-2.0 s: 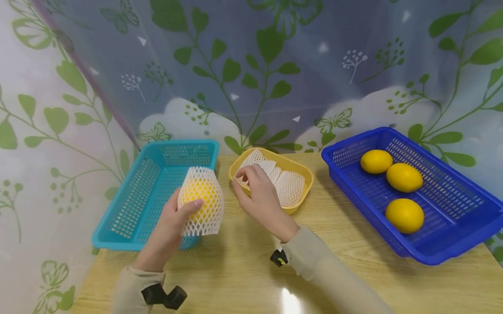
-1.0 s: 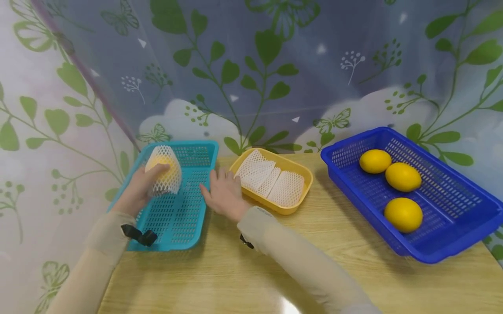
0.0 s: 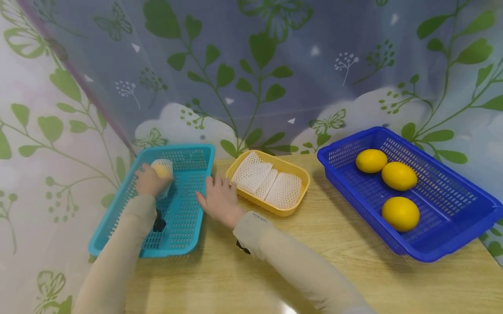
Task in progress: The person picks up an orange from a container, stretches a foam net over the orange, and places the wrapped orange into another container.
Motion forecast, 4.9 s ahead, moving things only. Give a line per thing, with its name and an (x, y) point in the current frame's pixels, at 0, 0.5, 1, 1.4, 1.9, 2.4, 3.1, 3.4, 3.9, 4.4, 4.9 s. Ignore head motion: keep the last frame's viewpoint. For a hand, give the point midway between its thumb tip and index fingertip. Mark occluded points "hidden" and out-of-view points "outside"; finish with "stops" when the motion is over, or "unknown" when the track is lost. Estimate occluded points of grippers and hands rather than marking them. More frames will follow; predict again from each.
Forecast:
yellow orange: (371, 160) (371, 160) (371, 160) (371, 160) (371, 160) (371, 160) (371, 160) (371, 160) (369, 160) (366, 166) (364, 168)
left hand: (163, 170) (169, 174) (176, 167) (193, 161) (223, 154) (249, 145) (286, 144) (310, 152) (336, 172) (337, 180) (337, 181)
right hand: (207, 187) (207, 187) (208, 185) (214, 176) (241, 165) (282, 152) (353, 138) (367, 143) (362, 156) (354, 164) (352, 167)

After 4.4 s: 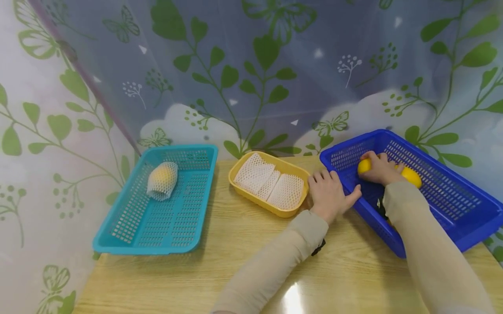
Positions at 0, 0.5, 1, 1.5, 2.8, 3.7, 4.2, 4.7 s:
yellow orange: (369, 167) (367, 170) (368, 165) (374, 155) (343, 180) (303, 229) (290, 246) (288, 246)
left hand: (339, 181) (340, 183) (340, 179) (338, 180) (304, 229) (286, 232) (291, 235) (291, 239)
right hand: (357, 166) (355, 169) (357, 165) (362, 158) (334, 182) (298, 228) (286, 247) (285, 241)

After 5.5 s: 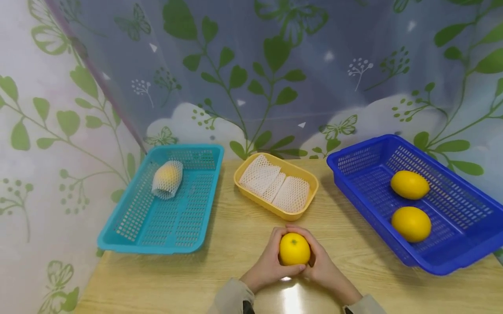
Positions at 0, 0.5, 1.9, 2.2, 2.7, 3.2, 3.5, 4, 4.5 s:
left hand: (298, 243) (297, 243) (280, 226) (281, 228) (273, 213) (266, 188) (268, 177) (267, 176) (265, 181)
right hand: (291, 245) (289, 244) (295, 235) (295, 233) (292, 218) (284, 183) (277, 169) (273, 171) (275, 177)

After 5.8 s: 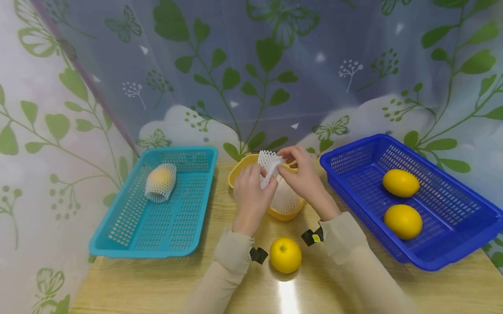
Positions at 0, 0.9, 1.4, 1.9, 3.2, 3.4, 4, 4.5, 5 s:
white foam net: (270, 167) (281, 188) (283, 189) (285, 192) (293, 212) (292, 215) (270, 232) (274, 240) (275, 239)
left hand: (268, 176) (275, 201) (283, 207) (273, 196) (269, 193) (268, 193) (263, 201) (265, 226) (251, 222)
right hand: (277, 161) (295, 184) (288, 190) (293, 190) (287, 196) (285, 196) (280, 203) (285, 206) (285, 215)

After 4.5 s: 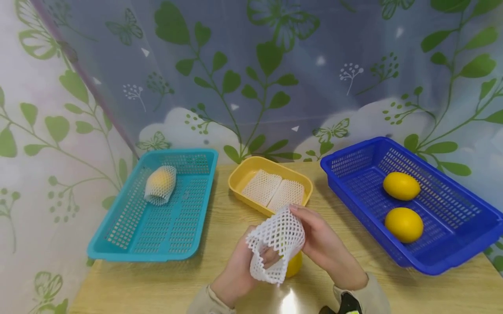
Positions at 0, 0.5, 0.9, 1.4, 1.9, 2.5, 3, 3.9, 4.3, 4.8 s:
white foam net: (276, 243) (276, 242) (283, 242) (285, 250) (287, 254) stops
left hand: (266, 229) (252, 225) (260, 221) (265, 229) (264, 234) (269, 237) (266, 237) (290, 247) stops
right hand: (286, 208) (285, 218) (292, 217) (293, 224) (292, 226) (291, 232) stops

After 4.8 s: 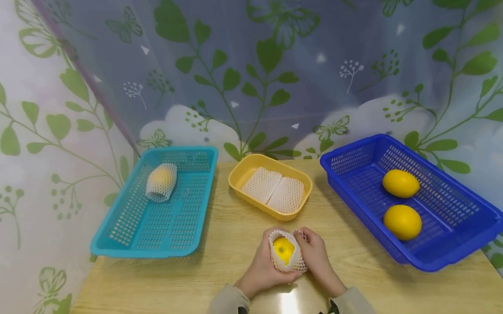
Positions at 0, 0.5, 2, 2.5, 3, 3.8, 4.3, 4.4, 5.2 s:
yellow orange: (285, 252) (282, 250) (275, 245) (274, 245) (269, 241) (273, 245) (279, 241) (281, 241) (284, 238)
white foam net: (288, 253) (284, 252) (277, 249) (278, 251) (275, 245) (275, 250) (282, 247) (283, 245) (285, 241)
left hand: (290, 246) (284, 243) (278, 238) (276, 238) (272, 233) (272, 234) (272, 231) stops

